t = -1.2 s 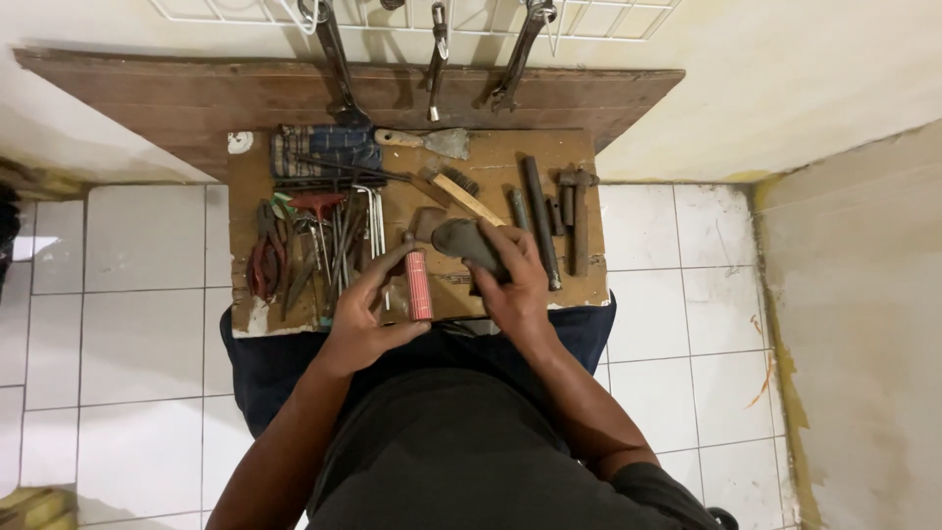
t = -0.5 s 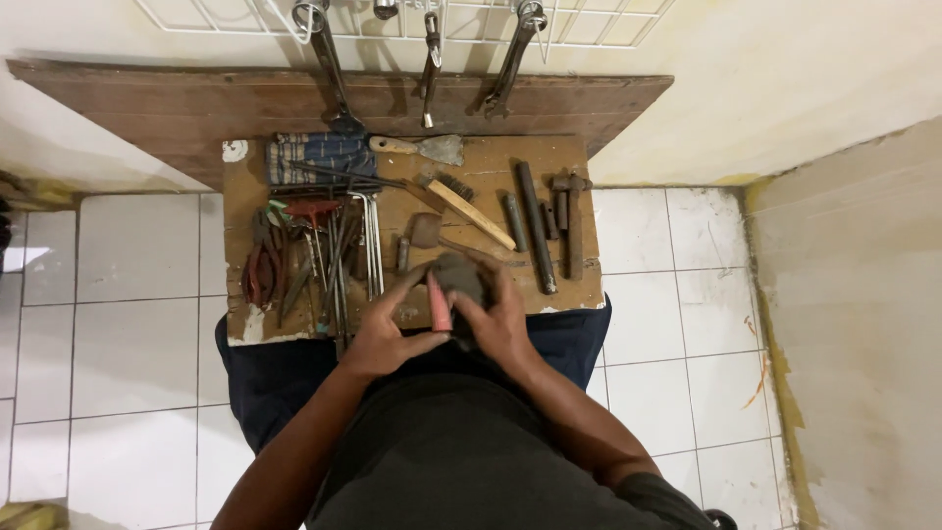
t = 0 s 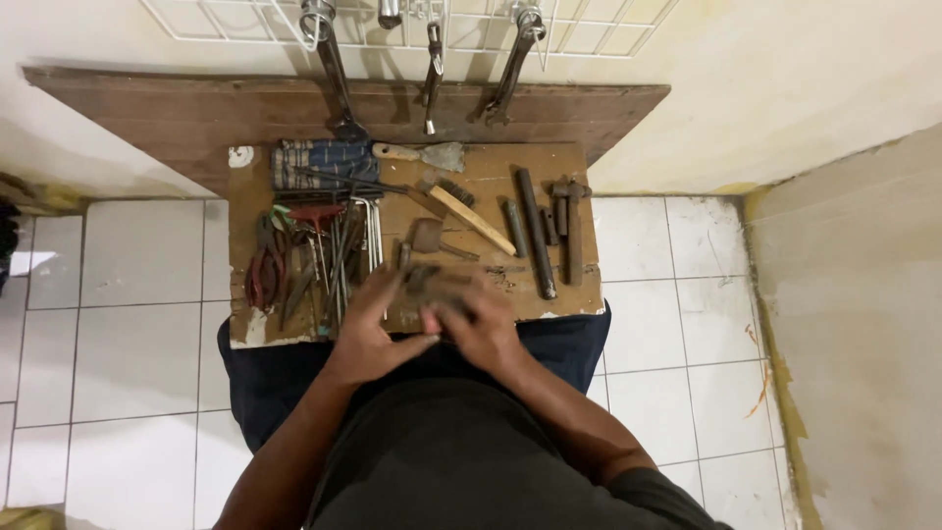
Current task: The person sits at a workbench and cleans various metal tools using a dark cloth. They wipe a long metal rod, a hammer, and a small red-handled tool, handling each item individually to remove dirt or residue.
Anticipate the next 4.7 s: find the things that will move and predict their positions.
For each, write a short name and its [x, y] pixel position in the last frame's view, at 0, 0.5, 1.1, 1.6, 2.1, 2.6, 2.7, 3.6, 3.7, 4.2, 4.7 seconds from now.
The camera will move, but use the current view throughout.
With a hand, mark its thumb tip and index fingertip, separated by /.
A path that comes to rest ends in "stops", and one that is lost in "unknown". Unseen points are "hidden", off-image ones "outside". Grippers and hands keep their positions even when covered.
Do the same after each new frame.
small red and white rectangular tool: [425, 308] [411, 292] [407, 287] [409, 301] [421, 306] [396, 279] [416, 308] [404, 282] [402, 287] [403, 294] [410, 278]
dark gray cloth: [437, 291] [430, 318] [426, 303] [429, 306] [428, 272] [419, 311] [423, 274] [420, 305] [421, 318] [443, 358] [443, 309]
left hand: [439, 337]/[416, 264] [429, 338]/[408, 266] [429, 330]/[398, 256] [429, 333]/[401, 259] [440, 338]/[410, 268] [422, 325]/[395, 250] [428, 334]/[405, 261] [429, 330]/[400, 258] [422, 331]/[395, 258] [427, 335]/[395, 254] [414, 307]/[405, 250]
right hand: [430, 304]/[430, 284] [425, 323]/[421, 304] [427, 309]/[423, 289] [423, 315]/[420, 296] [425, 294]/[424, 274] [415, 317]/[411, 301] [420, 297]/[418, 280] [423, 311]/[417, 294] [421, 316]/[413, 301] [417, 311]/[408, 291] [414, 312]/[423, 276]

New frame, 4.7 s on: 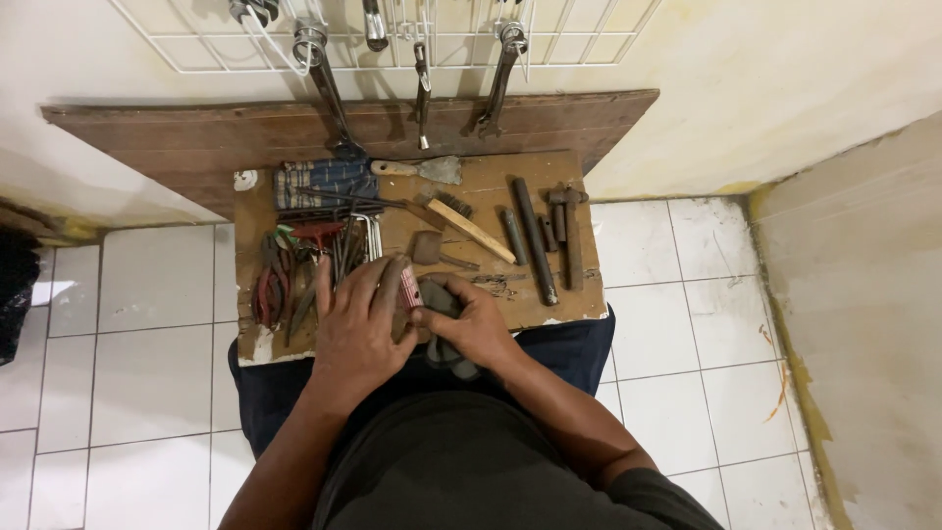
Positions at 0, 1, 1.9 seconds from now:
small red and white rectangular tool: [409, 287] [394, 287] [424, 314]
dark gray cloth: [443, 317] [420, 323] [429, 271]
left hand: [414, 315]/[403, 259] [423, 333]/[391, 259] [440, 342]/[407, 269]
right hand: [415, 320]/[422, 285] [420, 325]/[412, 309] [426, 293]/[424, 274]

